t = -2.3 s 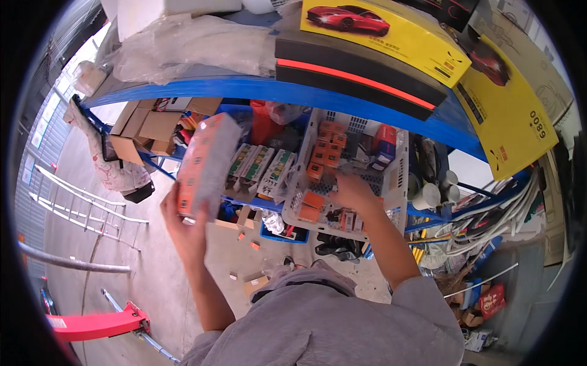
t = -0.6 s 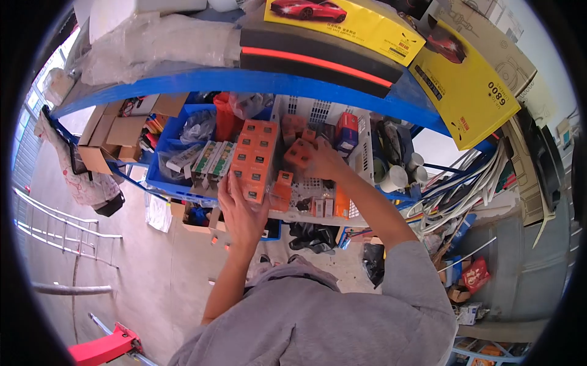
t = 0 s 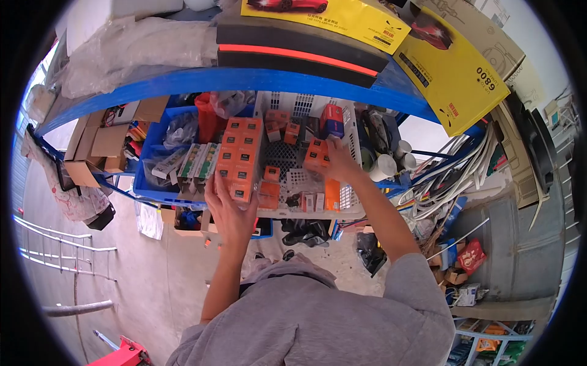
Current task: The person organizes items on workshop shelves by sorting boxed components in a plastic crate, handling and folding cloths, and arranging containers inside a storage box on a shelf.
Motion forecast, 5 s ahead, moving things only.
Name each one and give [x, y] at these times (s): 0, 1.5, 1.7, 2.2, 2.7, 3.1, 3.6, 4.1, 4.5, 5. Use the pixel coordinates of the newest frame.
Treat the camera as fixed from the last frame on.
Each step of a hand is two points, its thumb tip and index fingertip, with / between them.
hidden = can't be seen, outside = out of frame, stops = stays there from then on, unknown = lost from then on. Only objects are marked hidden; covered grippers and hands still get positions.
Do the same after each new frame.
large wrapped pack of orange boxes: hidden [238, 160] [238, 160] [238, 160] [238, 160] [238, 160] [238, 160] [238, 160] [237, 165] [200, 157]
white plastic crate: [305, 156] [305, 156] [305, 156] [305, 156] [305, 156] [305, 156] [305, 156] [306, 164] [302, 171] [300, 168]
partly used wrapped pack of orange boxes: [317, 156] hidden hidden hidden hidden [335, 168] stops
small orange box: [271, 173] hidden hidden hidden [283, 221] [288, 180] [280, 186] [272, 191] stops
small orange box: hidden hidden hidden [308, 173] [318, 229] [311, 179] [295, 183] stops
small orange box: [292, 133] hidden [277, 140] [321, 181] [338, 229] [324, 215] [308, 197] stops
right hand: [314, 169]/[329, 140] [276, 139]/[275, 121] [281, 149]/[283, 132] [326, 196]/[329, 172] [313, 242]/[325, 212] [312, 164]/[319, 161] [322, 172]/[323, 166] [359, 218]/[363, 213] [363, 225]/[361, 224] [364, 223]/[362, 224]

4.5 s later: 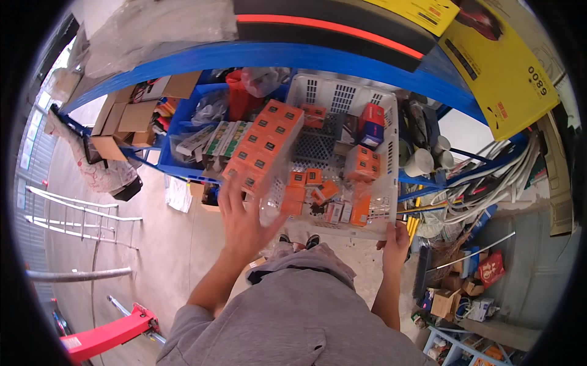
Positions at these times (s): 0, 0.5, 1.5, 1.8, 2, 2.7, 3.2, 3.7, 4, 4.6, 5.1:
large wrapped pack of orange boxes: [264, 146] [227, 136] stops
wrapped pair of orange boxes: [313, 116] [313, 116] [313, 116] [313, 116] [313, 116] [313, 116] [313, 116] [313, 116] [313, 116] [308, 113] [330, 163]
small orange box: [297, 178] [297, 178] [297, 178] [297, 178] [297, 178] [297, 178] [297, 178] [297, 180] [371, 182] hidden hidden
small orange box: [314, 176] [314, 176] [314, 176] [314, 176] [314, 176] [334, 173] [367, 204] stops
small orange box: [325, 192] [325, 192] [358, 185] [364, 184] [358, 211] [362, 221] stops
left hand: [287, 211]/[275, 181] [232, 165]/[204, 141] [298, 236]/[305, 223] stops
right hand: [391, 223]/[389, 221] [393, 221]/[391, 222] [326, 198]/[333, 186] [367, 196]/[376, 177] [366, 224]/[368, 199] [340, 183]/[341, 161] [369, 210]/[364, 195] [300, 189]/[300, 173] [375, 194]/[377, 173] [321, 130]/[324, 111] [338, 177]/[344, 155]

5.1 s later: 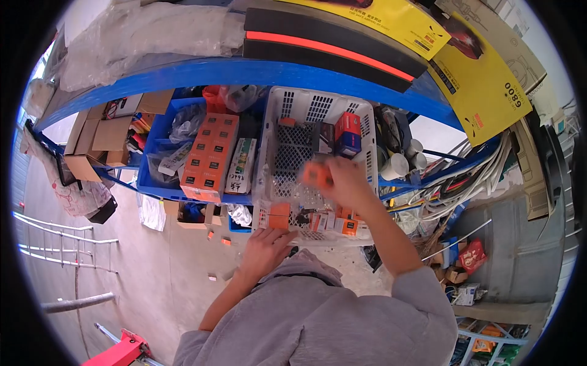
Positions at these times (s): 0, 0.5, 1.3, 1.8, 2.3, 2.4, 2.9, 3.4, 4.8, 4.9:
wrapped pair of orange boxes: [317, 176] [302, 227] stops
tiny slim orange box: [287, 122] [287, 122] [301, 176] [303, 208] stops
left hand: [290, 249]/[296, 233] [289, 249]/[297, 231] [289, 249]/[295, 234] [290, 248]/[296, 234] [288, 248]/[294, 233] [290, 248]/[295, 233] [289, 248]/[295, 234] [290, 248]/[295, 234] [293, 260]/[298, 246] [293, 262]/[298, 248]
right hand: [323, 188]/[328, 166] [308, 211]/[315, 196] [303, 175]/[308, 172] [305, 160]/[308, 152] [306, 147]/[305, 138] [308, 160]/[308, 154] [302, 182]/[302, 178] [293, 176]/[294, 172] [303, 198]/[306, 193] [257, 198]/[256, 193]

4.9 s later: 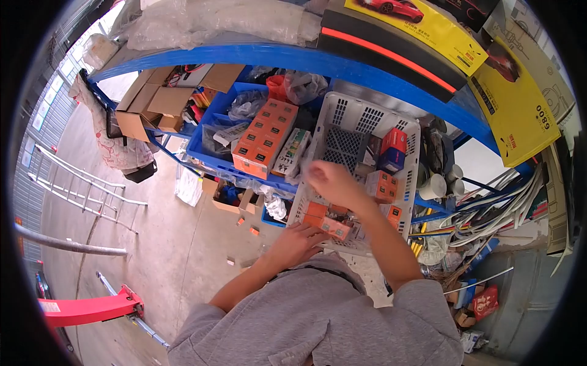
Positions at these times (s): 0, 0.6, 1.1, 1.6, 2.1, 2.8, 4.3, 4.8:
large wrapped pack of orange boxes: [265, 137] [266, 136] [281, 148] [358, 144] [337, 148] [344, 157] stops
partly used wrapped pack of orange boxes: [382, 186] [382, 186] [382, 186] [382, 186] [382, 186] [377, 181] [344, 114] [344, 114]
small orange box: [393, 212] [393, 212] [393, 212] [393, 212] [393, 212] [393, 212] hidden [346, 137]
left hand: [320, 251]/[328, 238] [324, 245]/[331, 228] [317, 243]/[317, 218] [321, 247]/[327, 218] stops
right hand: [302, 181]/[302, 177] [268, 149]/[260, 163] [297, 178]/[285, 185] [361, 170]/[354, 172] [338, 173]/[337, 172] [372, 195]/[385, 168] [383, 183]/[385, 181] [344, 149]/[354, 128]

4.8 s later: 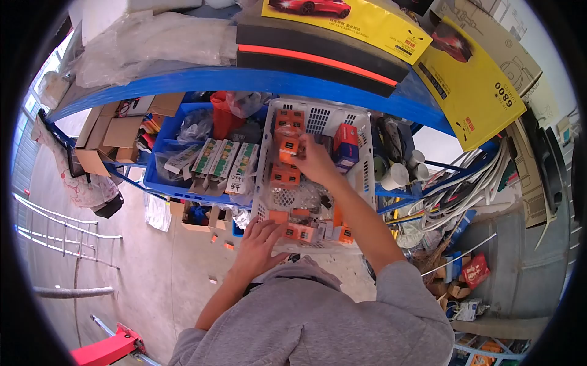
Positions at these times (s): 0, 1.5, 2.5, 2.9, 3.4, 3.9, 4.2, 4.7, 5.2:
wrapped pair of orange boxes: [299, 233] [299, 233] [299, 233] [299, 233] [299, 233] [299, 233] [299, 233] [302, 228] [308, 174]
small orange box: [345, 235] hidden [296, 159] hidden hidden hidden [282, 156] stops
left hand: [287, 253]/[283, 227] [299, 253]/[297, 231] [301, 229]/[302, 213] [300, 172]/[289, 149] [282, 161]/[285, 137] [291, 165]/[284, 139] [297, 211]/[297, 185] [288, 232]/[295, 216] [285, 190]/[289, 169]
right hand: [293, 158]/[300, 135] [328, 231]/[344, 212] [288, 160]/[305, 132] [310, 146]/[322, 137] [299, 149]/[306, 128] [316, 155]/[318, 139] [340, 201]/[338, 187] [306, 241]/[307, 222] [306, 190]/[321, 182]

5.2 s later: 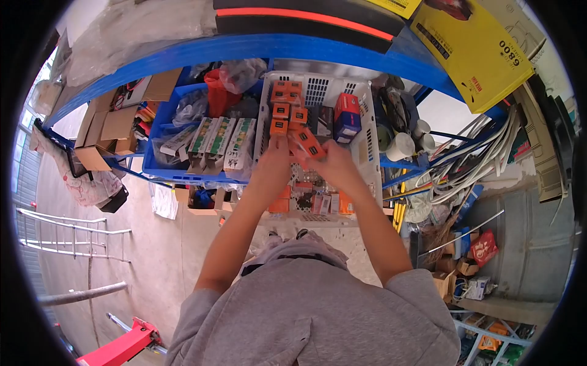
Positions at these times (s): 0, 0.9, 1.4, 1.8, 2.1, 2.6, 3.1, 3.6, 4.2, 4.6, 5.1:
wrapped pair of orange boxes: [307, 144] [294, 137] [296, 131] stops
left hand: [284, 163]/[287, 140] [283, 213]/[278, 195] [291, 227]/[293, 207] [225, 173]/[218, 157] [234, 172]/[232, 150] [227, 173]/[225, 159] [301, 216]/[304, 211] [288, 219]/[291, 216] [286, 214]/[289, 212] stops
right hand: [306, 161]/[322, 152] [295, 125]/[311, 113] [305, 113]/[316, 108] [323, 178]/[322, 164] [371, 189]/[370, 181] [374, 196]/[376, 191] [341, 186]/[350, 179] [327, 190]/[331, 185] [313, 189]/[322, 188] [315, 195]/[330, 190] [305, 205]/[322, 200]

